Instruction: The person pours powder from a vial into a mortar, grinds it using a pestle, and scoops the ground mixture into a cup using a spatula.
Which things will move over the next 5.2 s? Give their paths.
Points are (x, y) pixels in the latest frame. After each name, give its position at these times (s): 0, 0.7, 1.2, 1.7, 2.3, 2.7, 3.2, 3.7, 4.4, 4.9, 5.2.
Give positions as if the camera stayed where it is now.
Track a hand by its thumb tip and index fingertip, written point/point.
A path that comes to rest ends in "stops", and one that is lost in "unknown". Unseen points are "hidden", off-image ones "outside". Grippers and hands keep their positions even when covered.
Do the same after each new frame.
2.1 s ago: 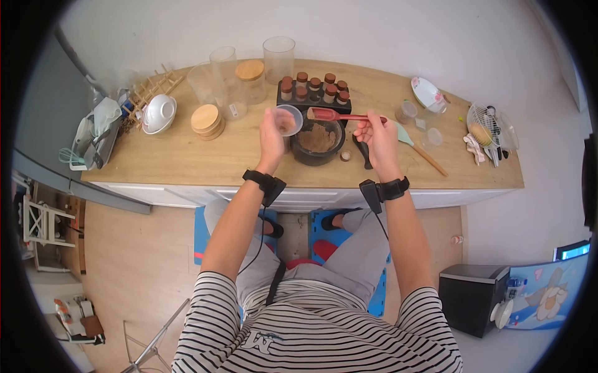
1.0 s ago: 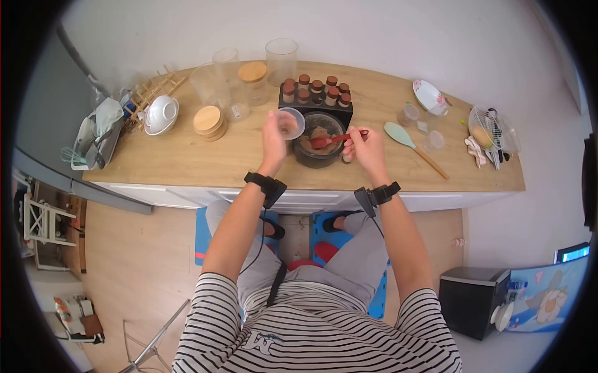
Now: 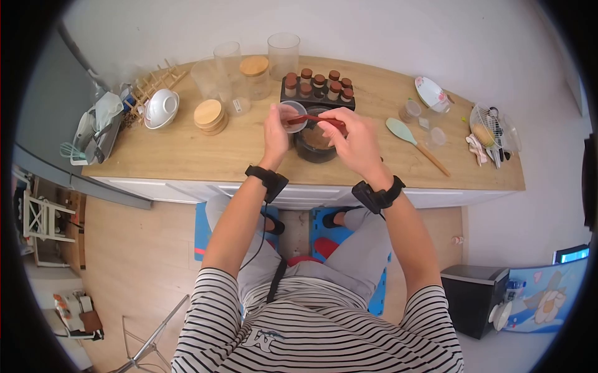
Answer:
red silicone spatula: (314, 118) (330, 128) (340, 119) (335, 132) (342, 124) (341, 127) (341, 119) (341, 132) (351, 126) (333, 109) (324, 110)
right hand: (326, 121)/(325, 116) (340, 120)/(341, 124) (344, 118)/(345, 121) (337, 125)/(341, 126) (346, 124)/(347, 123) (347, 126)/(345, 123) (348, 116)/(349, 117) (356, 122)/(352, 131) (373, 120)/(367, 127) (353, 95)/(348, 105) (333, 102)/(333, 108)

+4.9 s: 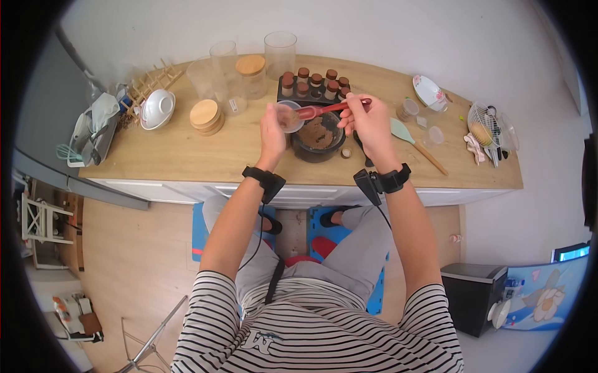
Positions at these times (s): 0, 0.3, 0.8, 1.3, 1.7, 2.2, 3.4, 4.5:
red silicone spatula: (331, 108) (321, 110) (308, 118) (337, 131) (331, 123) (337, 127) (332, 108) (336, 107)
right hand: (351, 94)/(346, 104) (330, 102)/(331, 107) (317, 120)/(319, 118) (347, 121)/(346, 126) (339, 120)/(338, 124) (344, 120)/(345, 125) (352, 97)/(347, 105) (353, 108)/(351, 107)

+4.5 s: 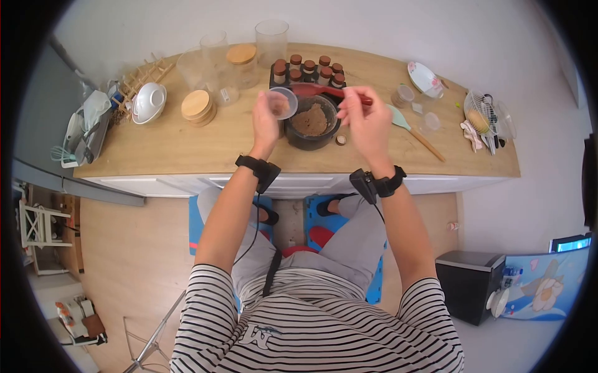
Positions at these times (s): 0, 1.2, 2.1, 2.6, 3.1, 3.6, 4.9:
red silicone spatula: (330, 91) (342, 110) (322, 91) (334, 110) (337, 103) (334, 117) (299, 103)
right hand: (347, 92)/(345, 92) (363, 104)/(357, 110) (336, 96)/(336, 94) (341, 103)/(341, 108) (346, 100)/(347, 102) (350, 108)/(344, 117) (311, 100)/(314, 102)

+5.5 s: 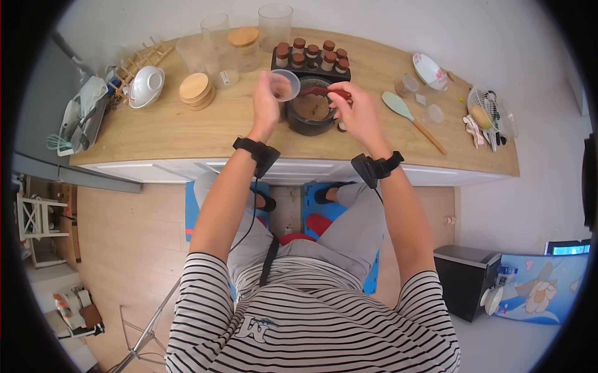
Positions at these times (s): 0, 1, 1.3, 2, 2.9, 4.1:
red silicone spatula: (326, 90) (332, 103) (336, 102) (313, 81) (337, 100) (329, 80)
right hand: (334, 94)/(334, 94) (349, 95)/(345, 101) (354, 96)/(349, 102) (325, 84)/(324, 83) (346, 95)/(347, 98) (350, 73)/(344, 80)

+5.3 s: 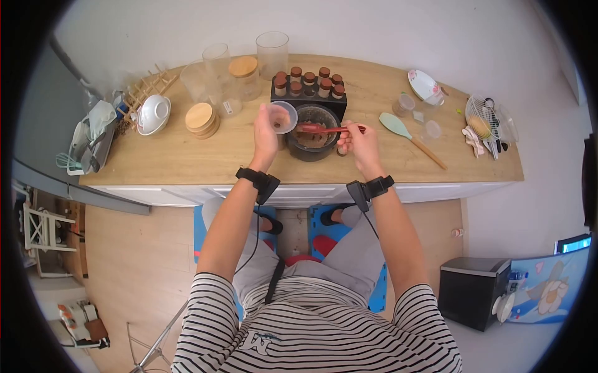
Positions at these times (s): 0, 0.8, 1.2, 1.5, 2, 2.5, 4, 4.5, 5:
red silicone spatula: (330, 130) (336, 105) (330, 132) (338, 119) (332, 126) (329, 130) (321, 123) (325, 123) (329, 124)
right hand: (348, 121)/(343, 129) (345, 109)/(345, 106) (337, 129)/(337, 130) (349, 116)/(347, 122) (351, 118)/(344, 127) (348, 121)/(343, 130) (326, 109)/(328, 118) (334, 122)/(335, 122) (340, 120)/(339, 117)

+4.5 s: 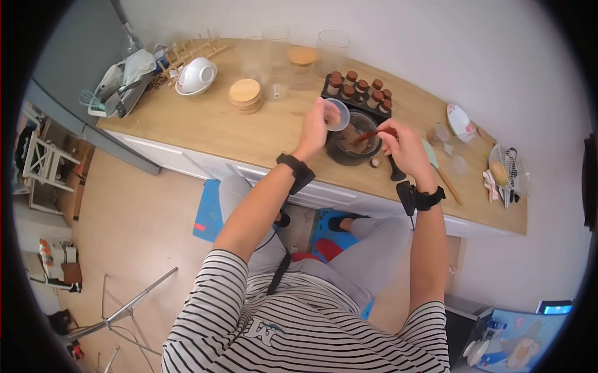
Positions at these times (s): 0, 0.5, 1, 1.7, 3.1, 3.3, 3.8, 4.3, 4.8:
red silicone spatula: (373, 133) (376, 135) (374, 136) (379, 149) hidden hidden (418, 169) stops
translucent plastic funnel cup: (335, 115) (334, 115) (334, 114) (333, 115) (338, 115) (360, 113) (380, 143) (389, 139) (439, 181)
left hand: (318, 98)/(337, 113) (317, 97)/(337, 113) (316, 98)/(336, 112) (316, 98)/(335, 112) (315, 98)/(336, 98) (315, 98)/(334, 97) (327, 99)/(341, 103) (346, 126)/(350, 121) (334, 125)/(334, 111)
right hand: (383, 135)/(383, 135) (389, 134)/(388, 131) (387, 142)/(389, 137) (386, 168)/(390, 159) (334, 132)/(333, 94) (361, 124)/(373, 95) (372, 150)/(386, 126) (386, 148)/(401, 132) (433, 180)/(442, 179)

